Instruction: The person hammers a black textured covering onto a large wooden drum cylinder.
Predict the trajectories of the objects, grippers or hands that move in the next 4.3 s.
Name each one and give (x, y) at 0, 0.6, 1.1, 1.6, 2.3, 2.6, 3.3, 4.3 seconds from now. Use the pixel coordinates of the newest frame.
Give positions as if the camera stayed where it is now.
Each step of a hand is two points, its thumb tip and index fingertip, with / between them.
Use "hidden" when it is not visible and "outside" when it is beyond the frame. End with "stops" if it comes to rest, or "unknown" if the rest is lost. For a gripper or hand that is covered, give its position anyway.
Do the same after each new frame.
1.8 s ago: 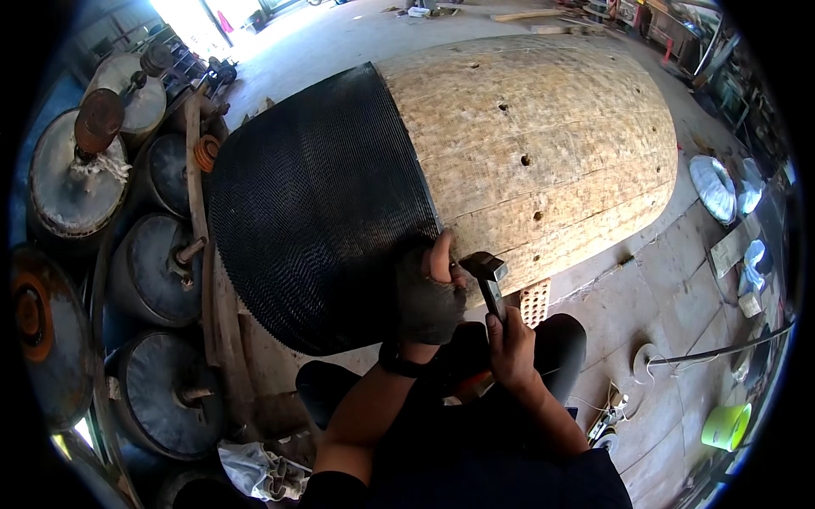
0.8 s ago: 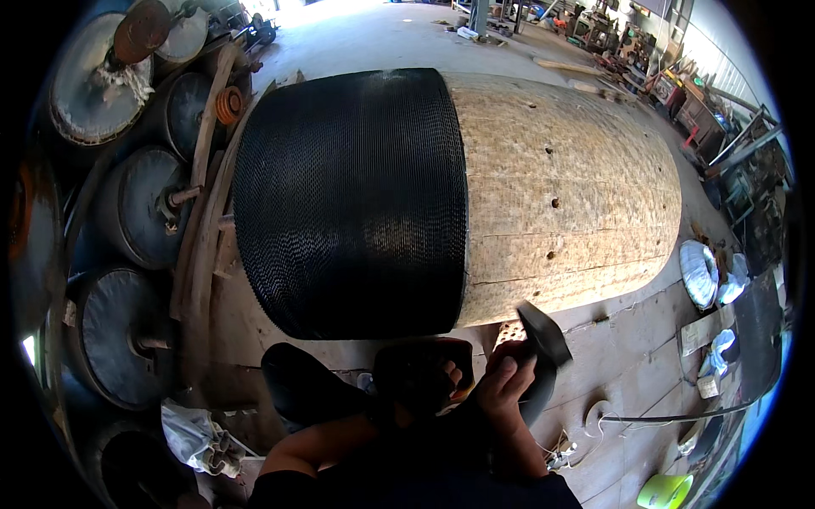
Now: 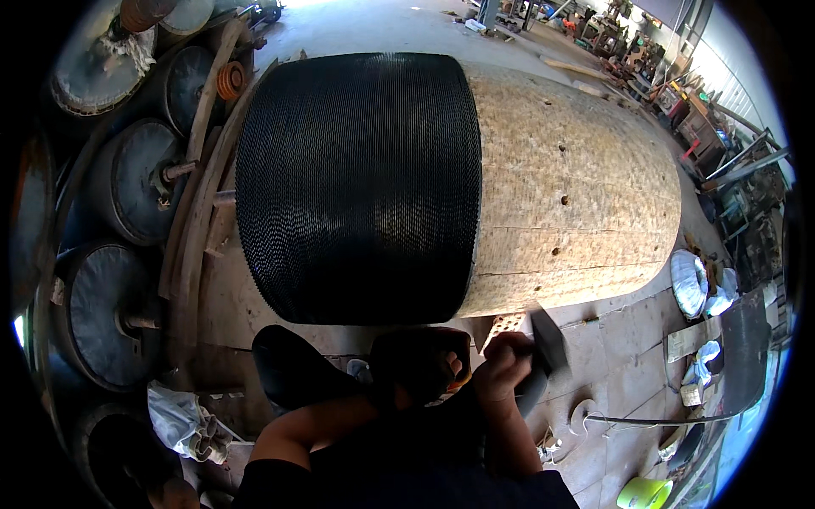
steel hammer: (537, 346) (513, 317) (522, 318) (503, 300) (489, 317) (489, 324) (489, 321) (489, 315)
large wooden drum with black covering: (463, 188) (463, 188) (463, 188) (466, 187) (462, 215) (463, 228) stops
left hand: (447, 378)/(456, 362) (447, 377)/(453, 361) (449, 382)/(461, 355) (422, 254)/(433, 241) (408, 233)/(424, 215) (456, 310)/(479, 294) (466, 302)/(482, 268) (449, 378)/(459, 361)
right hand: (496, 335)/(494, 339) (495, 340)/(494, 340) (496, 330)/(499, 333) (488, 330)/(492, 328) (479, 343)/(486, 346) (479, 353)/(484, 354) (481, 354)/(487, 350) (486, 348)/(489, 350)

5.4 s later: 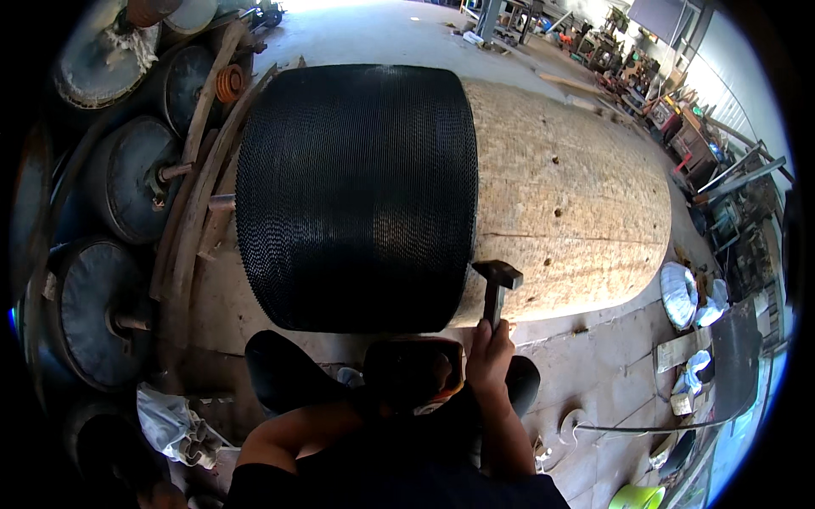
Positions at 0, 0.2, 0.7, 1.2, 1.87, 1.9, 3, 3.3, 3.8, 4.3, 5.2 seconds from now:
steel hammer: (495, 290) (544, 357) (495, 297) (518, 322) (509, 307) (515, 312) (477, 330) (479, 328) (485, 330) (492, 344) (479, 326)
large wooden drum with black covering: (461, 200) (461, 200) (463, 200) (463, 201) (465, 201) (465, 202) (464, 223) stops
left hand: (444, 387)/(449, 377) (434, 328)/(440, 309) (420, 223)/(437, 207) (426, 228)/(442, 213) (424, 224)/(436, 210) (425, 224)/(438, 210) (460, 312)/(476, 281) (463, 309)/(474, 273) (441, 374)/(448, 351) (431, 388)/(427, 383) (436, 387)/(432, 380)
right hand: (484, 321)/(485, 329) (504, 344)/(495, 345) (484, 326)/(485, 331) (495, 347)/(492, 350) (490, 338)/(490, 342) (493, 341)/(491, 345) (468, 362)/(477, 358) (471, 360)/(480, 352) (476, 361)/(486, 354) (477, 368)/(489, 360) (478, 353)/(483, 351)

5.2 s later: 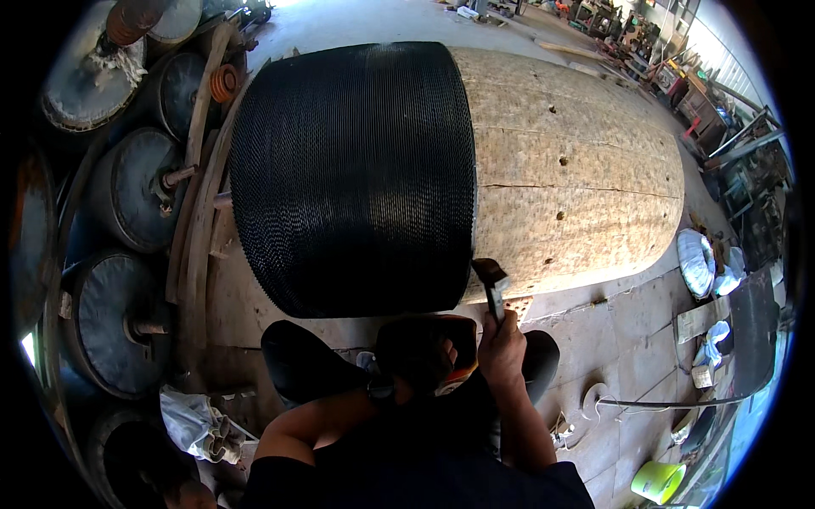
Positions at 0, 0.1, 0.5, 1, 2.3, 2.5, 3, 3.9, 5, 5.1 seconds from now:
steel hammer: (492, 289) (502, 294) (505, 298) (528, 324) (501, 305) (496, 312) stops
large wooden drum with black covering: (463, 179) (463, 179) (463, 179) (463, 179) (468, 210) (467, 214) (469, 241) stops
left hand: (452, 358)/(448, 351) (452, 362)/(448, 353) (453, 364)/(448, 352) (430, 294)/(436, 277) (403, 206)/(416, 198) (418, 236)/(432, 226) (459, 301)/(472, 282) (468, 301)/(476, 269) (475, 298)/(480, 268) (475, 298)/(479, 268)
right hand: (493, 319)/(498, 316) (497, 328)/(501, 326) (499, 332)/(502, 335) (509, 335)/(509, 334) (493, 329)/(500, 332) (490, 341)/(497, 345) (486, 345)/(492, 350) (486, 346)/(493, 343) stops

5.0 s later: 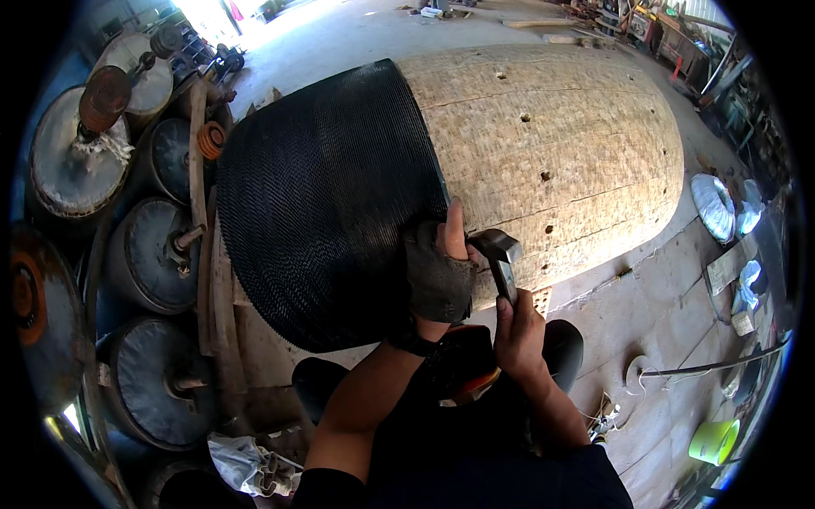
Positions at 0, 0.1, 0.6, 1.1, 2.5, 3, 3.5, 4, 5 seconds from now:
steel hammer: (499, 265) (501, 266) (527, 279) (513, 256) (555, 290) (509, 289) (505, 297) (511, 298) (516, 299)
left hand: (466, 247)/(455, 203) (467, 248)/(455, 203) (472, 332)/(470, 303) (477, 382)/(483, 354) (383, 243)/(388, 223) (461, 294)/(474, 267) (471, 284)/(472, 246) (477, 297)/(464, 261) (480, 376)/(479, 368)
right hand: (497, 303)/(507, 297) (499, 302)/(508, 298) (504, 301)/(510, 301) (509, 292)/(506, 303) (518, 305)/(520, 298) (505, 325)/(508, 336) (504, 333)/(510, 330) (510, 333)/(517, 331) (512, 332)/(512, 333)

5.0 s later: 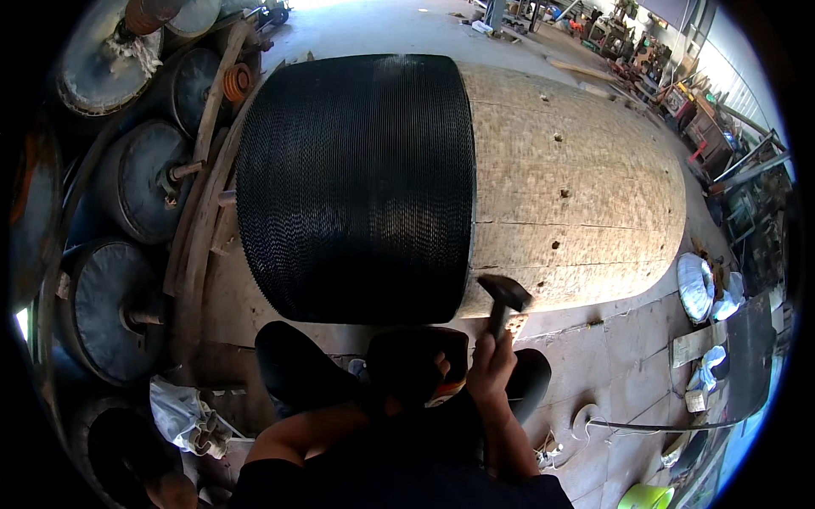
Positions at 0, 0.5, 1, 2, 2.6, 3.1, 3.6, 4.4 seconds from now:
steel hammer: (502, 307) (531, 341) (518, 325) (523, 337) (507, 308) (482, 327) (481, 326) (501, 358)
large wooden drum with black covering: (465, 190) (465, 190) (465, 190) (462, 192) (468, 198) (464, 224) stops
left hand: (442, 376)/(443, 367) (444, 378)/(443, 367) (437, 286)/(439, 276) (424, 231)/(441, 212) (420, 224)/(438, 206) (442, 293)/(458, 274) (453, 312)/(470, 287) (434, 368)/(440, 348)
right hand: (490, 338)/(489, 339) (494, 337)/(492, 338) (492, 340)/(492, 340) (493, 350)/(493, 349) (490, 338)/(493, 336) (474, 357)/(480, 360) (473, 358)/(479, 358) (484, 366)/(489, 360)

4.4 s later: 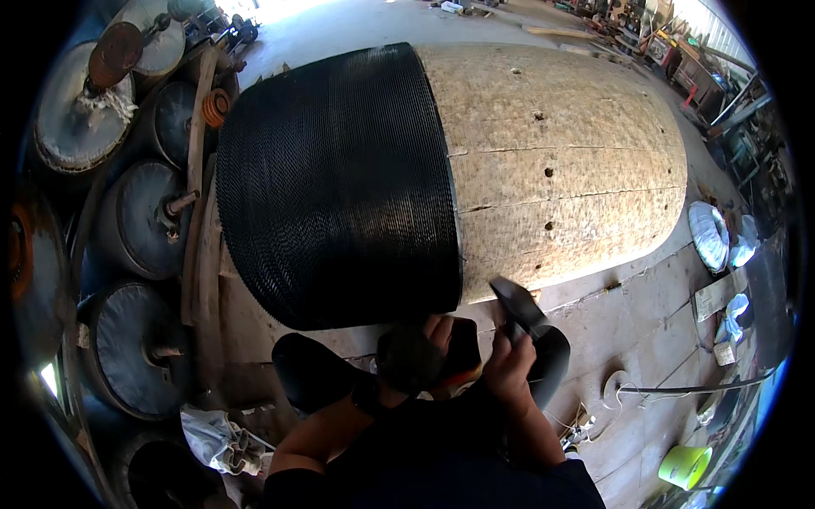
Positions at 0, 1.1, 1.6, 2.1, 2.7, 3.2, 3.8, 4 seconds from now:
steel hammer: (516, 317) (489, 284) (502, 299) (546, 330) (518, 303) (494, 311) (490, 314) (498, 315)
large wooden drum with black covering: (451, 182) (451, 182) (444, 175) (442, 177) (446, 189) (449, 212) stops
left hand: (445, 339)/(447, 316) (438, 332)/(438, 317) (403, 221)/(413, 209) (403, 220)/(413, 203) (392, 210)/(407, 189) (444, 301)/(461, 282) (461, 293)/(462, 258) (463, 298)/(457, 263)
right hand: (499, 328)/(503, 321) (493, 320)/(498, 322) (497, 328)/(500, 330) (498, 332)/(502, 334) (502, 328)/(504, 323) (489, 341)/(497, 344) stops

